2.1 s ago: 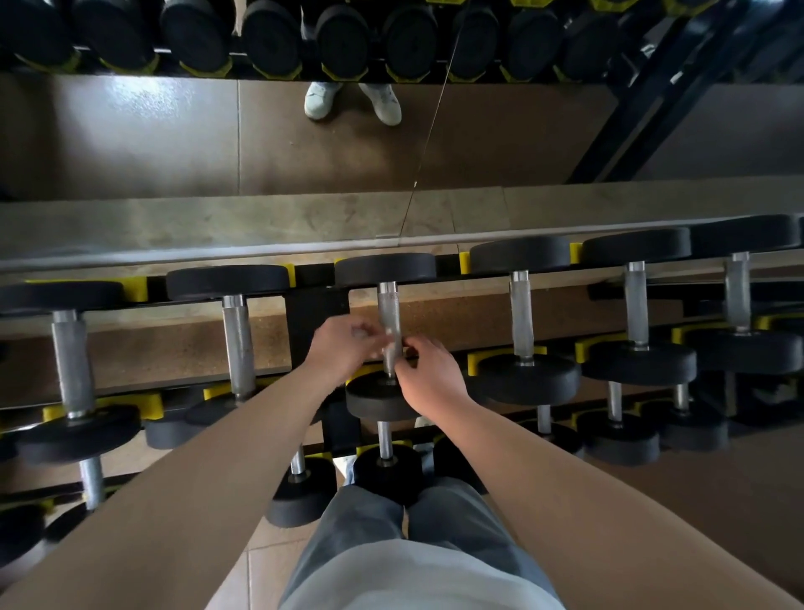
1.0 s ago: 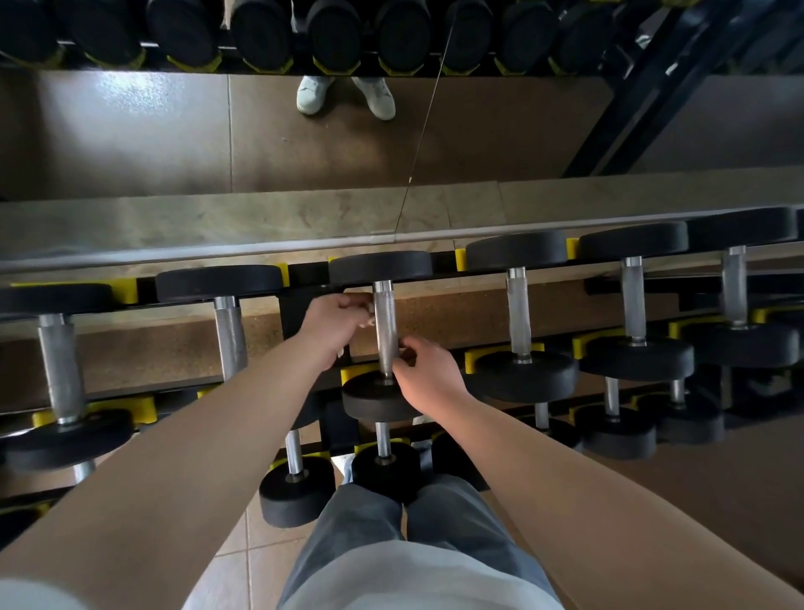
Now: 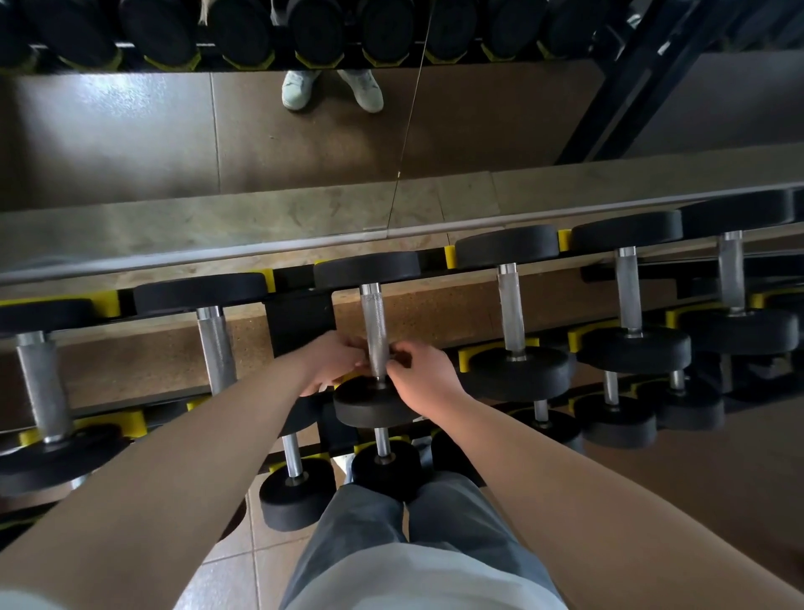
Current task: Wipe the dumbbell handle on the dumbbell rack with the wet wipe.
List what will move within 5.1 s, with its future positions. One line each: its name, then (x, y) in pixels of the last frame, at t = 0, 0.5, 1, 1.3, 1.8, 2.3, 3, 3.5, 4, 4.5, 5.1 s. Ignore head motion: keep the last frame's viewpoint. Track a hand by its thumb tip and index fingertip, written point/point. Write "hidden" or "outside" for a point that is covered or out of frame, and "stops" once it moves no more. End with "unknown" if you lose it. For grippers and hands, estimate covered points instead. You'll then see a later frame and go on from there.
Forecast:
white wet wipe: (359, 365) (351, 362) (340, 346) (340, 352) (340, 362) (340, 372) (351, 359) (348, 366) (368, 354) (469, 338) (540, 334)
left hand: (362, 358)/(377, 357) (366, 356)/(377, 346) (351, 326)/(368, 311) (363, 365)/(373, 356) (363, 369)/(379, 360) (364, 358)/(372, 343) (365, 338)/(369, 337) (369, 337)/(370, 334) (383, 330)/(389, 332) (479, 339)/(480, 306) (565, 327)/(537, 302)
right hand: (390, 357)/(385, 349) (401, 344)/(398, 326) (400, 351)/(388, 345) (400, 352)/(387, 347) (401, 354)/(386, 350) (402, 355)/(387, 349) (396, 307)/(394, 304) (390, 308)/(385, 314) (416, 352)/(415, 351) (497, 334)/(488, 334) (560, 310)/(558, 303)

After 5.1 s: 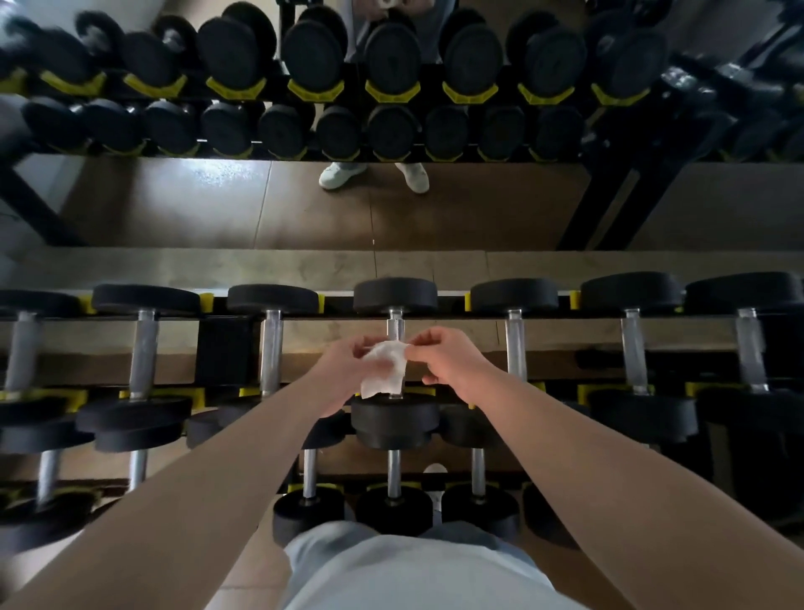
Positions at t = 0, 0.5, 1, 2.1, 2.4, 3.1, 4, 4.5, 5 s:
white wet wipe: (384, 367) (388, 352) (368, 358) (378, 360) (384, 341) (398, 343) (395, 350) (399, 348) (406, 375)
left hand: (401, 362)/(393, 341) (381, 353)/(377, 331) (390, 351)/(377, 343) (381, 353)/(374, 352) (374, 350)/(366, 353) (392, 340)/(380, 333) (386, 350)/(398, 343) (383, 351)/(387, 350) (373, 357)/(382, 357)
right hand: (403, 348)/(406, 343) (401, 349)/(400, 332) (396, 332)/(393, 329) (397, 338)/(395, 342) (425, 316)/(428, 311) (419, 318)/(410, 335) (407, 337)/(395, 350) (408, 344)/(411, 335) (412, 368)/(410, 375)

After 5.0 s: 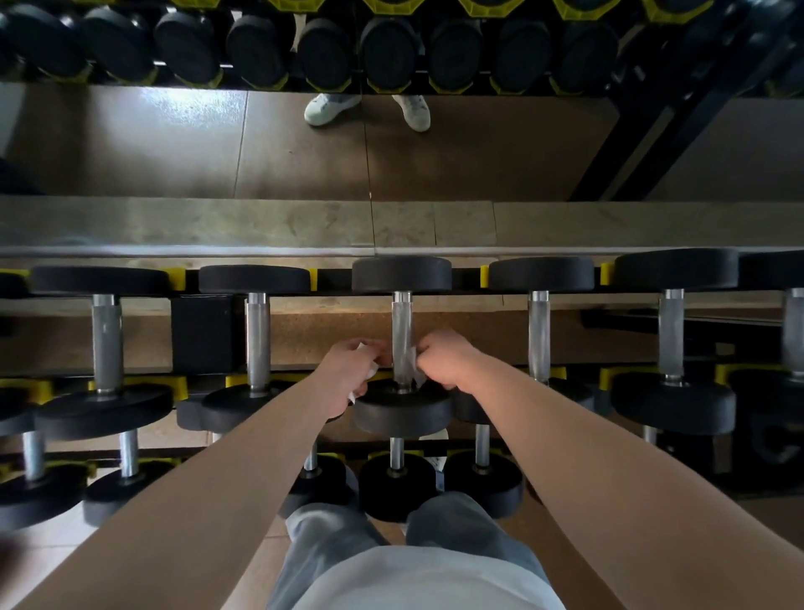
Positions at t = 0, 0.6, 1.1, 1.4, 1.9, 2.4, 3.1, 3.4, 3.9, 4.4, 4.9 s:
white wet wipe: (413, 365) (417, 322) (416, 316) (400, 356) (392, 347) (414, 324) (416, 368) (408, 313) (396, 322) (387, 329) (385, 351)
left hand: (377, 345)/(386, 344) (378, 344)/(386, 342) (377, 345)/(387, 342) (364, 343)/(377, 341) (361, 351)/(373, 349) (366, 347)/(376, 347) (372, 346)/(383, 349) (369, 343)/(378, 345) (364, 349)/(373, 348) (352, 345)/(361, 347) (358, 340)/(372, 350)
right hand: (421, 358)/(418, 363) (419, 319)/(412, 316) (420, 312)/(413, 308) (407, 361)/(408, 363) (401, 352)/(397, 347) (419, 329)/(410, 334) (419, 372)/(410, 373) (414, 302)/(406, 313) (401, 318)/(399, 314) (401, 321)/(399, 317) (398, 344)/(397, 340)

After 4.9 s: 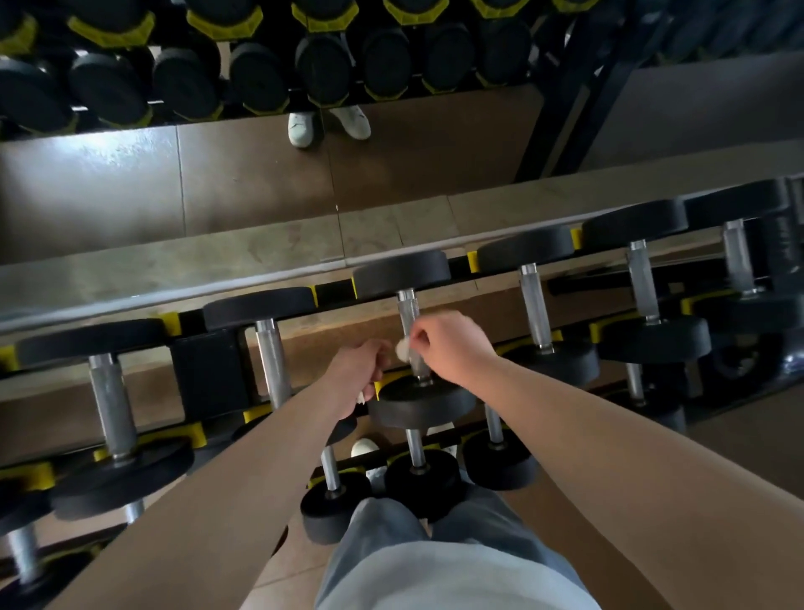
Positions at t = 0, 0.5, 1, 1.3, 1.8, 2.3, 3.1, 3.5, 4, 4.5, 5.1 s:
white wet wipe: (403, 348) (404, 357) (403, 369) (400, 336) (397, 313) (393, 311) (396, 356) (396, 359) (403, 363) (399, 321) (424, 315)
left hand: (375, 344)/(390, 350) (378, 342)/(389, 350) (385, 356)/(393, 354) (407, 341)/(404, 329) (394, 311)/(394, 304) (390, 305)/(396, 310) (404, 364)/(406, 366) (401, 364)/(401, 369) (403, 364)/(399, 367) (401, 330)/(397, 329) (387, 326)/(390, 332)
right hand: (414, 339)/(412, 336) (406, 345)/(408, 348) (411, 361)/(407, 359) (409, 339)/(403, 329) (452, 332)/(441, 327) (448, 336)/(437, 333) (450, 340)/(442, 340) (448, 339)/(440, 341) (453, 343)/(443, 343) (408, 328)/(408, 316) (429, 329)/(417, 323)

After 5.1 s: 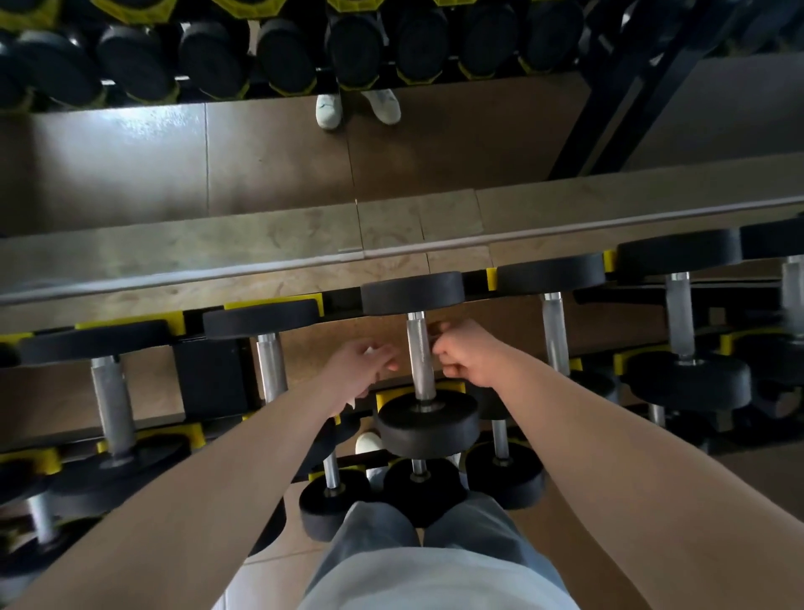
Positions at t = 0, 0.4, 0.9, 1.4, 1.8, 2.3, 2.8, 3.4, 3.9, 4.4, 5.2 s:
white wet wipe: (433, 335) (435, 366) (432, 376) (420, 390) (408, 341) (406, 376) (406, 390) (408, 386) (404, 384) (406, 379) (431, 353)
left hand: (392, 346)/(396, 352) (390, 346)/(395, 351) (406, 353)/(407, 355) (400, 355)/(401, 357) (391, 357)/(393, 362) (402, 360)/(401, 354) (407, 389)/(400, 390) (402, 382)/(404, 389) (403, 383)/(407, 389) (403, 384)/(408, 386) (427, 329)/(426, 326)
right hand: (437, 350)/(426, 343) (443, 377)/(434, 369) (437, 378)/(442, 393) (427, 388)/(432, 389) (413, 343)/(410, 334) (408, 364)/(402, 354) (450, 371)/(437, 363) (448, 369)/(434, 366) (449, 371)/(435, 370) (452, 377)/(435, 374) (465, 391)/(449, 388)

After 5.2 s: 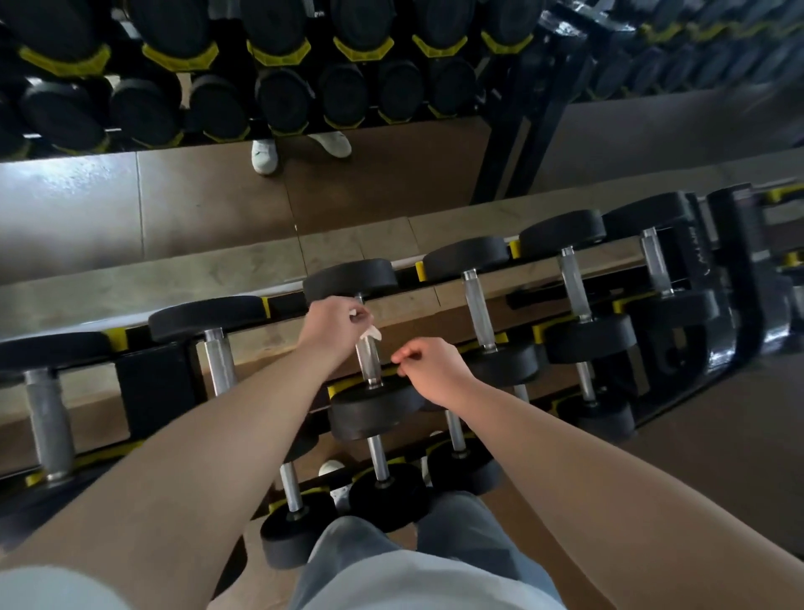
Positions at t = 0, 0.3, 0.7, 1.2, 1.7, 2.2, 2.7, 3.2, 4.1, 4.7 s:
white wet wipe: (372, 332) (413, 363) (501, 324) (509, 305) (492, 286) (482, 302) (482, 305) (489, 293) (494, 318) (497, 334)
left hand: (366, 310)/(365, 309) (416, 349)/(417, 349) (502, 321)/(497, 318) (511, 309)/(503, 310) (485, 311)/(472, 306) (469, 321)/(464, 323) (470, 318)/(470, 322) stops
right hand: (405, 359)/(391, 359) (437, 341)/(423, 341) (505, 322)/(493, 309) (514, 302)/(502, 296) (496, 284)/(488, 273) (486, 297)/(479, 300) (487, 301)/(480, 303) (491, 290)/(488, 290) (492, 317)/(495, 324) (500, 329)/(498, 337)

